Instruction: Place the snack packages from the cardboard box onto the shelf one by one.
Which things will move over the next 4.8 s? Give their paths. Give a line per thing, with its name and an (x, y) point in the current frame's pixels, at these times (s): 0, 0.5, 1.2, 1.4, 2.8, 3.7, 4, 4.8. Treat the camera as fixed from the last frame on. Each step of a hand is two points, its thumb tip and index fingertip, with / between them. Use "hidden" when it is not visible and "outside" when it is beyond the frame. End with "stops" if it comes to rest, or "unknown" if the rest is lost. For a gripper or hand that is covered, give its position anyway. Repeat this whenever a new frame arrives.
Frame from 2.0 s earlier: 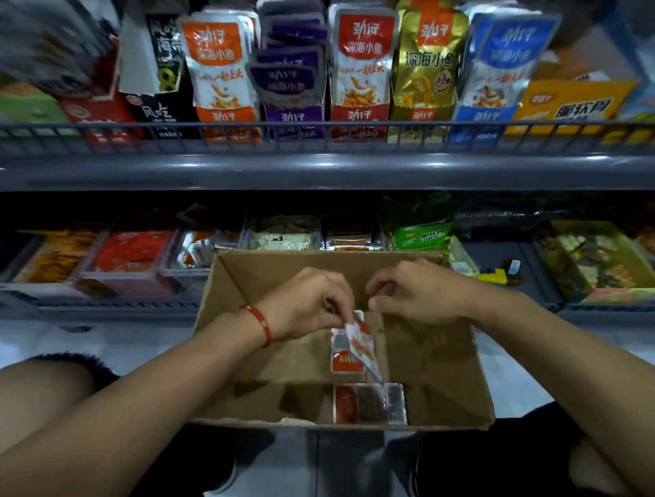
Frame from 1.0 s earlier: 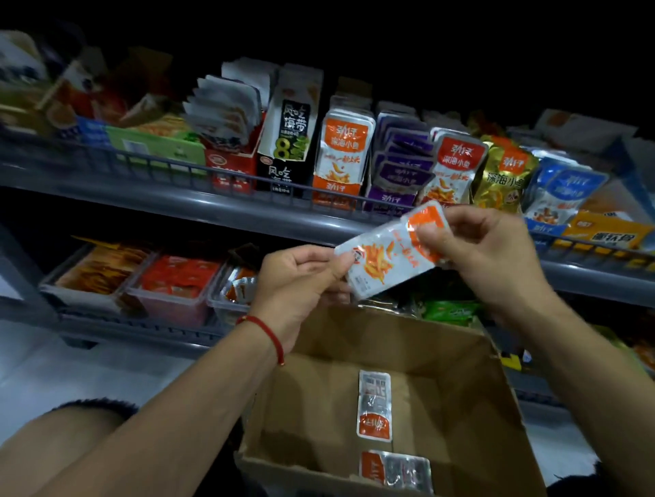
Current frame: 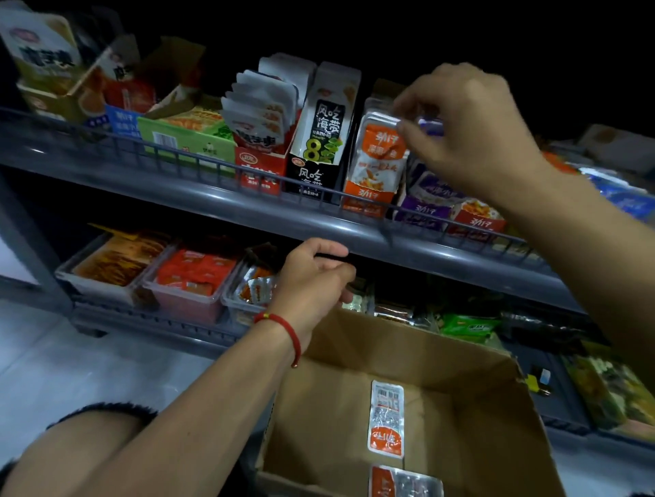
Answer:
orange and white snack packet: (387, 418) (387, 418) (387, 421) (396, 413) (421, 222) (381, 158) stops
orange and white snack packet: (406, 484) (406, 484) (406, 484) (406, 484) (406, 484) (406, 484) (406, 484) outside
left hand: (351, 269)/(347, 251) (389, 409)/(391, 400) (374, 452)/(393, 399) (394, 436)/(387, 421) (370, 247)/(373, 245) (350, 267)/(357, 261) (399, 351)/(407, 350) (394, 483)/(403, 477)
right hand: (404, 116)/(403, 103) (451, 369)/(443, 367) (462, 361)/(454, 351) (465, 358)/(456, 349) (462, 211)/(461, 209) (428, 146)/(422, 133) (446, 333)/(433, 330) (490, 366)/(481, 366)

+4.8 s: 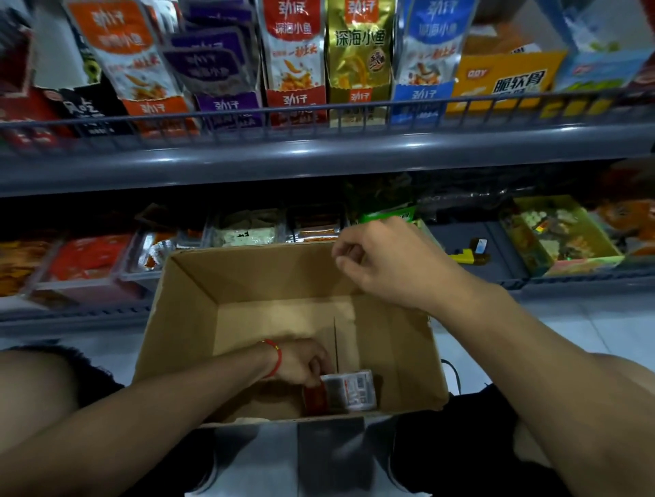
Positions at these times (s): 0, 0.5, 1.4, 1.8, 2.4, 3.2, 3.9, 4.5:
orange and white snack packet: (340, 392) (325, 293) (170, 77) (86, 32) (95, 42) (127, 53) (141, 59) (146, 59)
left hand: (323, 384)/(332, 377) (308, 265)/(314, 254) (132, 161)/(133, 150) (100, 164)/(95, 147) (116, 155)/(107, 141) (173, 159)/(168, 100) (167, 152)/(173, 105) (166, 138)/(171, 101)
right hand: (337, 256)/(333, 258) (330, 234)/(324, 249) (178, 51)/(181, 46) outside outside outside (130, 65)/outside (103, 45)/(75, 16)

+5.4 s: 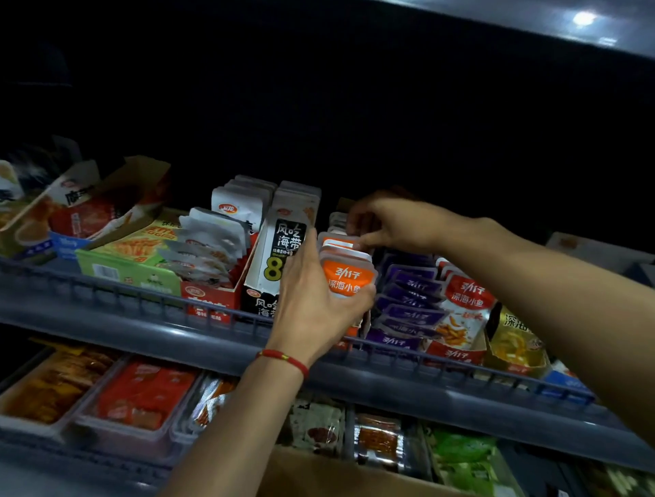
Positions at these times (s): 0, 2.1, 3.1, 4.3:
left hand: (377, 288)/(315, 223) (337, 342)/(342, 315) (394, 342)/(398, 317) (401, 357)/(408, 328)
right hand: (353, 240)/(347, 217) (359, 237)/(343, 215) (425, 282)/(416, 268) (390, 307)/(391, 238)

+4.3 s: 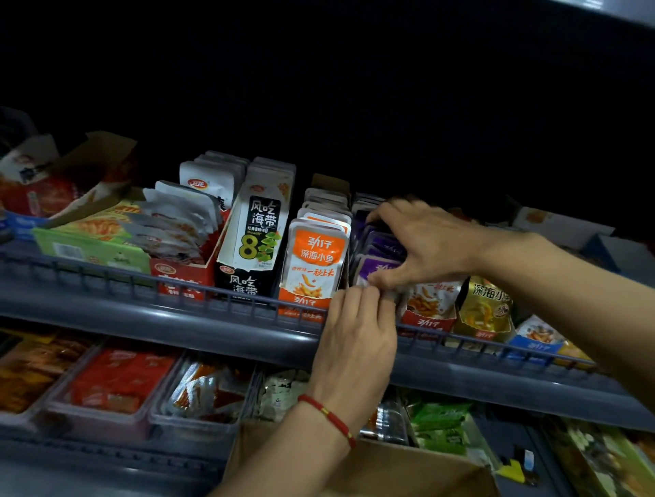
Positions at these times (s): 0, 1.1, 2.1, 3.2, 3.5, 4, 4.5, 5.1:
left hand: (375, 325)/(382, 299) (371, 352)/(381, 315) (378, 337)/(382, 304) (355, 319)/(355, 270) (351, 323)/(351, 277) (361, 321)/(360, 258) (359, 317)/(353, 258) (356, 327)/(351, 272)
right hand: (364, 279)/(366, 213) (357, 263)/(357, 209) (368, 290)/(362, 249) (362, 271)/(388, 258) (357, 262)/(392, 249) (362, 263)/(402, 241) (356, 266)/(391, 221) (366, 263)/(411, 236)

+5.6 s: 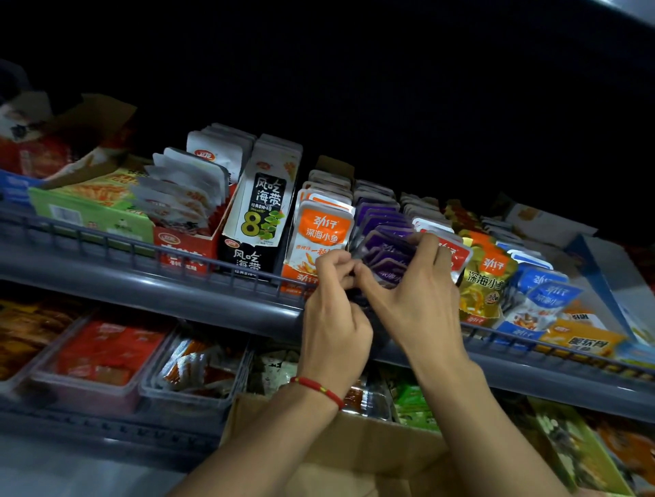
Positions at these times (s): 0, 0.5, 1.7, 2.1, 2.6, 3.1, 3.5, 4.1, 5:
bunch of purple snack packets: (384, 248) (379, 242) (369, 242) (366, 249) (379, 248) (380, 250) (392, 253) (384, 252) (390, 246)
left hand: (343, 307)/(353, 257) (352, 302)/(357, 266) (369, 310)/(382, 288) (367, 319)/(390, 301) (372, 323)/(392, 290) (380, 315)/(390, 273) (385, 281)/(385, 212) (381, 299)/(386, 277) (386, 283)/(388, 257)
right hand: (359, 266)/(409, 239) (360, 251)/(404, 239) (365, 213)/(366, 196) (360, 198)/(368, 205) (371, 182)/(364, 188) (399, 239)/(400, 213) (419, 240)/(402, 235) (409, 263)/(393, 241) (410, 242)/(407, 222)

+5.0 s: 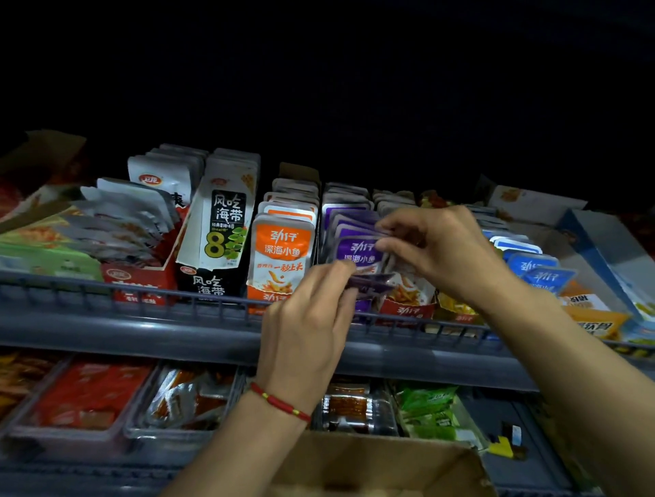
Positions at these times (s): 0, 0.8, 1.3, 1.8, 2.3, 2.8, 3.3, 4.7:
bunch of purple snack packets: (356, 252) (358, 255) (362, 251) (355, 239) (332, 234) (333, 231) (333, 230) (333, 244)
left hand: (356, 294)/(353, 265) (346, 257)/(340, 225) (359, 270)/(350, 245) (365, 318)/(363, 299) (349, 314)/(353, 308) (358, 316)/(363, 313) (351, 322)/(355, 317) (352, 322)/(358, 312)
right hand: (378, 245)/(374, 223) (371, 230)/(364, 210) (364, 238)/(355, 221) (362, 217)/(365, 202) (327, 232)/(332, 196) (327, 221)/(338, 199) (327, 225)/(339, 195) (325, 205)/(335, 198)

